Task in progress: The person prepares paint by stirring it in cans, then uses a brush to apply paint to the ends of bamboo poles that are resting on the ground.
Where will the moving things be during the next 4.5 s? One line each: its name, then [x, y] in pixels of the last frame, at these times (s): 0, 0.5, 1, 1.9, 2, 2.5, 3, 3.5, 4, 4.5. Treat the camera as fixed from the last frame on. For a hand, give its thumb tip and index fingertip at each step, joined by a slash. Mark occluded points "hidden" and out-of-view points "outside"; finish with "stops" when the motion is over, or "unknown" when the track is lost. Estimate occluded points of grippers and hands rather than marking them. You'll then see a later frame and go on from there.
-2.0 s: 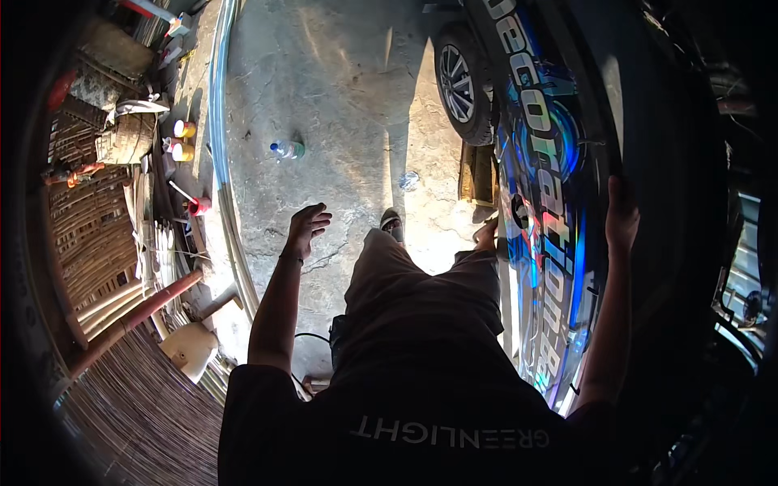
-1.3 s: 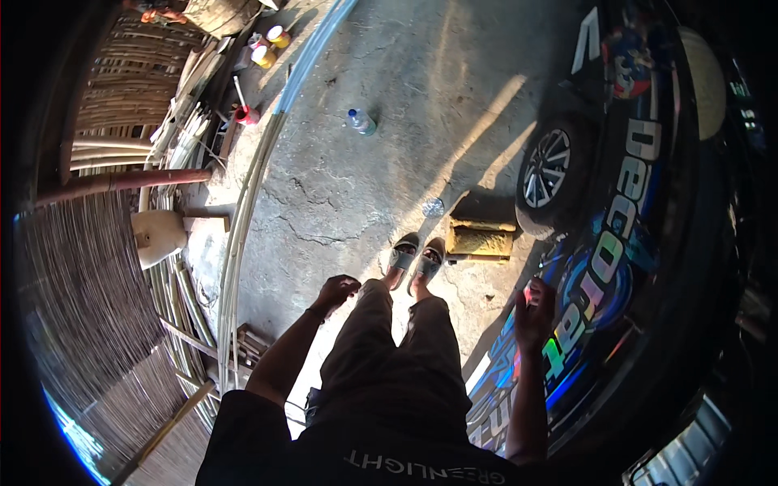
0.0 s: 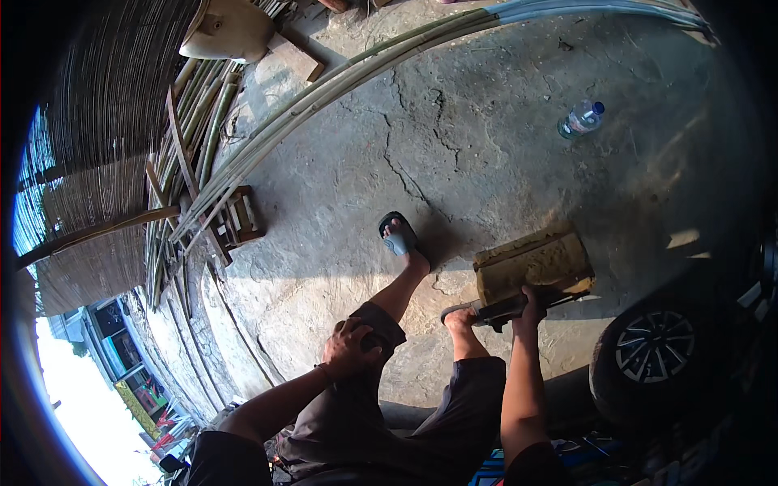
small wooden stool with yellow foam pad: [532, 272] [374, 208] [350, 221] stops
yellow paint can with red-dotted white lid: outside outside outside outside outside outside outside outside [506, 58] [496, 68]
left hand: [378, 352]/[370, 330] [385, 343]/[379, 323] [401, 293]/[401, 279] [516, 6]/[505, 10] outside [574, 10]/[564, 13] [587, 35]/[576, 41] [510, 5]/[499, 4] [392, 129]/[388, 136] [445, 98]/[447, 105]
right hand: [526, 288]/[532, 285] [364, 225]/[388, 231] [390, 198]/[393, 193] [603, 13]/[601, 13] [602, 3]/[601, 2] outside outside outside [515, 70]/[510, 41] [507, 76]/[492, 51]

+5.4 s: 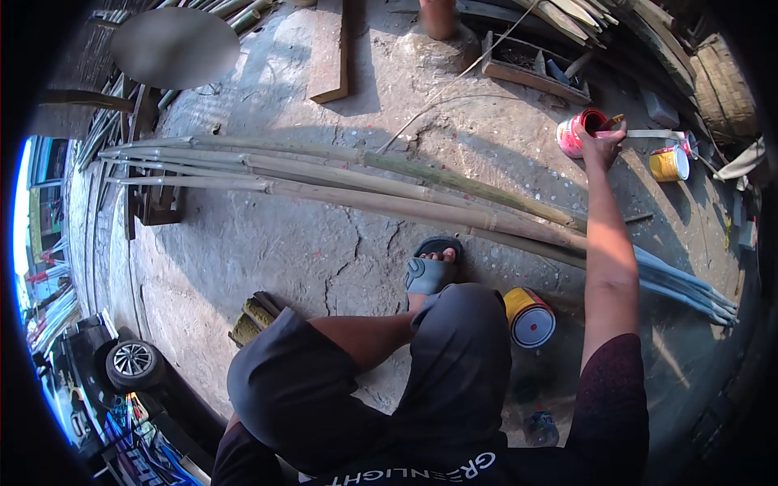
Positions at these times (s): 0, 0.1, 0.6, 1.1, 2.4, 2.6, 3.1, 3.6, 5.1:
small wooden stool with yellow foam pad: [257, 320] [257, 320] [273, 371] hidden hidden hidden hidden hidden hidden
open red paint can with stirring stick: [583, 134] [589, 134] [545, 233] [419, 294] [441, 310] [441, 310] [441, 310] [441, 310] hidden
bunch of half-white bamboo poles: [438, 200] [438, 200] [438, 200] [351, 171] [527, 156] [521, 160] [688, 302] stops
left hand: [429, 311]/[424, 302] [426, 317]/[421, 306] [344, 344]/[341, 325] [291, 190]/[294, 178] [308, 106]/[323, 103] [333, 105]/[330, 105] unknown
right hand: [581, 125]/[628, 126] [587, 125]/[631, 119] [569, 260]/[611, 153] [443, 321]/[411, 268] outside outside unknown

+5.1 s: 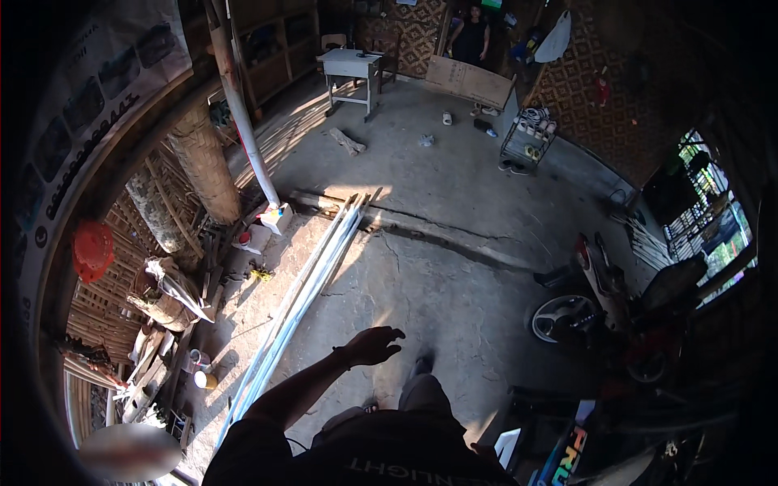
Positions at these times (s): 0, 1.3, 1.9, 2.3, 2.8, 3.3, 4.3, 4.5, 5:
short weathered log: [346, 141] [346, 141] [351, 139] [351, 145] [369, 139] [391, 188] [388, 191] [384, 194] [370, 189]
half-white bamboo pole: hidden hidden hidden hidden hidden [292, 259] [300, 273] [298, 276] [289, 260]
left hand: [399, 349]/[401, 337] [333, 177]/[330, 182] [362, 194]/[361, 198] [373, 198]/[370, 200] [360, 208]/[357, 210] [350, 217]/[347, 218] [345, 223]/[343, 222] [343, 226]/[340, 224] [329, 212]/[325, 210]
right hand: [468, 442]/[474, 448] [410, 158]/[419, 162] [362, 156]/[368, 151] [367, 157]/[370, 150] [389, 151]/[388, 153] [422, 199]/[421, 190] [415, 206]/[411, 194] [412, 211]/[406, 199] [391, 202]/[386, 185]

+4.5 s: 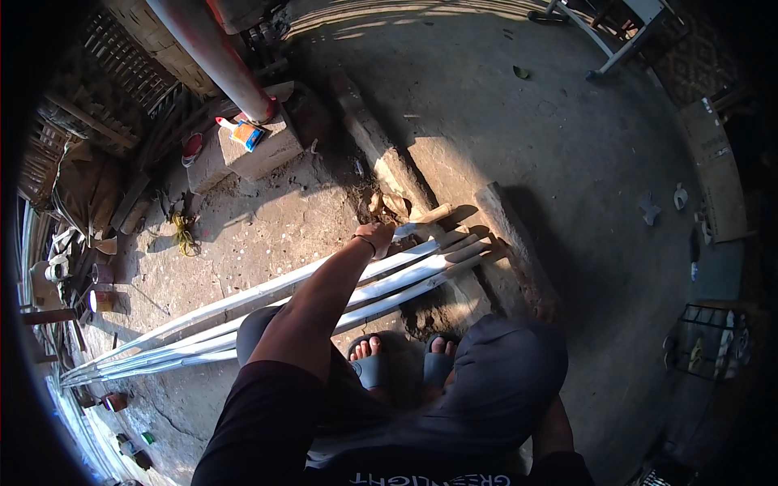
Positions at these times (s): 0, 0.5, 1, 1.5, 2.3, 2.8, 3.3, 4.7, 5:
short weathered log: [517, 249] [507, 211] [464, 195] [470, 191] [474, 196] [468, 198] [471, 202] [481, 201] [481, 201]
bunch of half-white bamboo poles: [207, 344] [207, 344] [207, 344] [207, 344] [199, 336] [169, 354] [213, 315] [238, 297] [267, 263]
half-white bamboo pole: [207, 311] [201, 275] [200, 266] [214, 259] [199, 271] [199, 271] [199, 271] hidden hidden
left hand: [386, 244]/[388, 230] [378, 199]/[375, 185] [372, 183]/[377, 169] [392, 182]/[398, 165] [383, 211]/[383, 200] [402, 192]/[398, 194] [374, 222]/[384, 208] [385, 196]/[376, 190] [386, 194]/[382, 190]
right hand: [529, 321]/[542, 300] [514, 277]/[537, 236] [495, 262]/[503, 218] [495, 260]/[514, 223] [483, 219]/[479, 205] [489, 214]/[478, 200] [466, 186]/[462, 174] [537, 211]/[536, 195] unknown

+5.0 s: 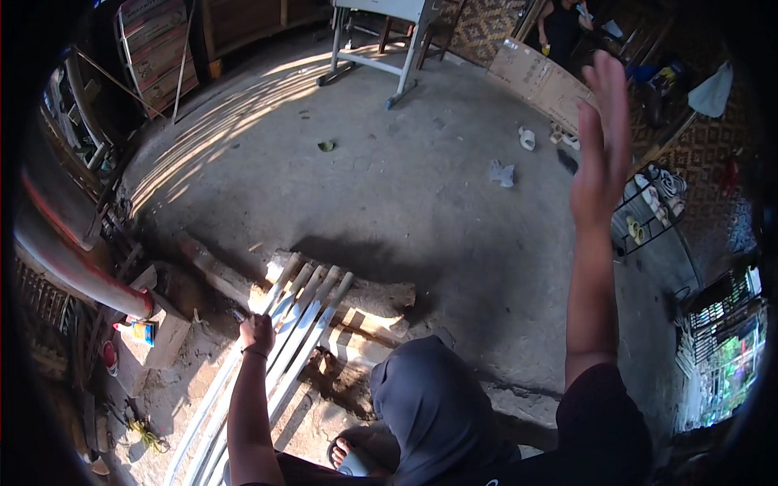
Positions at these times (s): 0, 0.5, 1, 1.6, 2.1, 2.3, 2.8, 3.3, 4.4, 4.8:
bunch of half-white bamboo poles: [222, 431] [230, 428] [215, 458] [264, 375] [278, 356] hidden hidden hidden hidden hidden
left hand: [272, 326]/[266, 324] [285, 322]/[273, 318] [280, 317]/[273, 315] [263, 338]/[261, 331] [261, 337]/[256, 323] [251, 340]/[242, 327] [269, 350]/[250, 336] outside unknown
right hand: [631, 140]/[642, 80] [415, 337]/[424, 281] [368, 330]/[358, 309] [379, 374]/[363, 376] [448, 252]/[426, 245] [381, 376]/[366, 344] [380, 390]/[375, 369] [485, 450]/[475, 441] outside unknown

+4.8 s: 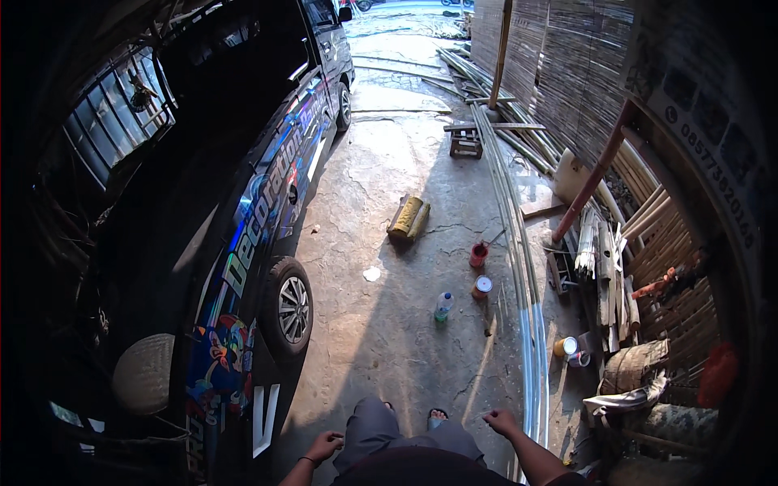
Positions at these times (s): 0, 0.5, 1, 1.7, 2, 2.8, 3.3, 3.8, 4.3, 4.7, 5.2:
left hand: [342, 441]/[344, 439] [307, 340]/[309, 340] [344, 255]/[345, 257] [414, 166]/[413, 169] [439, 151]/[436, 155] [450, 134]/[443, 140] [422, 131]/[420, 142] [419, 128]/[412, 138] [438, 113]/[431, 121] [433, 111]/[426, 120] [418, 131]/[411, 141]
right hand: [483, 417]/[489, 420] [457, 368]/[461, 371] [450, 326]/[452, 332] [420, 235]/[419, 237] [386, 183]/[392, 189] [402, 156]/[401, 160] [408, 172]/[406, 177] [420, 172]/[420, 178] [417, 144]/[416, 150] [454, 186]/[453, 190] [464, 153]/[462, 158]

